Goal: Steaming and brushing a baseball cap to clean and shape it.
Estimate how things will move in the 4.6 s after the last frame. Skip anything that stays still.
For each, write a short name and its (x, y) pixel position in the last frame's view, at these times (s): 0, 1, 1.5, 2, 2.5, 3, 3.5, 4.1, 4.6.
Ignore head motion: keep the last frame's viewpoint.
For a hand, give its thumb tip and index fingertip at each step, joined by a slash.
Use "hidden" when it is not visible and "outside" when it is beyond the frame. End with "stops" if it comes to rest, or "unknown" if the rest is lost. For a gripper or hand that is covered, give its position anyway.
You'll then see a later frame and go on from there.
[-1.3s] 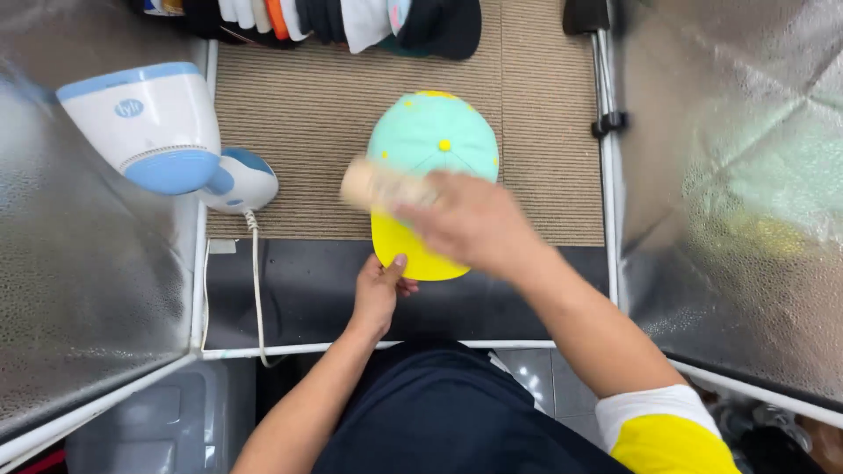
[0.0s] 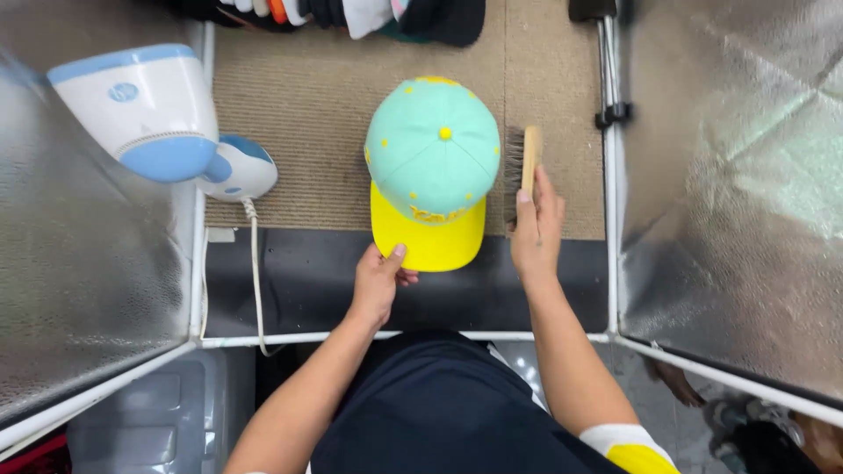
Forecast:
mint green cap with yellow brim: (431, 172) (431, 175) (434, 170) (431, 174) (428, 174) (430, 174) (431, 167) (446, 162) (505, 99)
wooden bristle brush: (523, 174) (512, 164) (556, 180) stops
left hand: (400, 244)/(406, 252) (401, 243)/(405, 251) (393, 240)/(380, 233) (401, 142)/(364, 141) (394, 136)/(356, 142) (403, 107)/(378, 101) (377, 119)/(347, 121) (403, 143)/(386, 156) (477, 64)/(463, 80)
right hand: (529, 193)/(539, 170) (526, 176)/(521, 161) (579, 190)/(593, 193) (476, 141)/(498, 131) (474, 137)/(488, 140) (460, 113)/(463, 107) (483, 106)/(499, 109) (485, 143)/(505, 138) (555, 78)/(574, 80)

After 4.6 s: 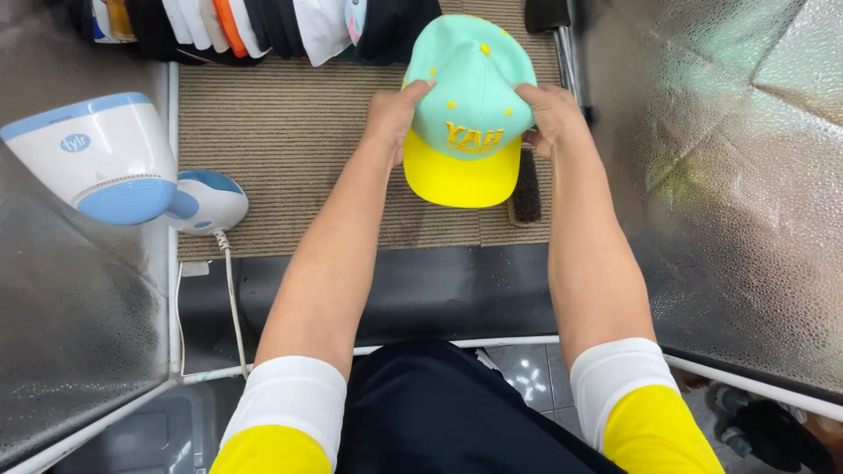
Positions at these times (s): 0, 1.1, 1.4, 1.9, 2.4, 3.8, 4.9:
mint green cap with yellow brim: (466, 112) (463, 116) (464, 108) (463, 123) (428, 194) (407, 251) (403, 243)
black cylindrical hat mold: hidden hidden hidden hidden (462, 89) (481, 101) (481, 101)
left hand: (433, 81)/(424, 96) (444, 78)/(413, 72) (439, 68)/(410, 64) (383, 66)/(399, 74) (337, 137)/(365, 149) (390, 240)/(391, 227) (369, 186)/(369, 173)
right hand: (511, 88)/(533, 88) (483, 80)/(525, 71) (492, 61)/(517, 48) (531, 50)/(514, 59) (489, 109)/(491, 82) (462, 200)/(461, 187) (479, 228)/(460, 228)

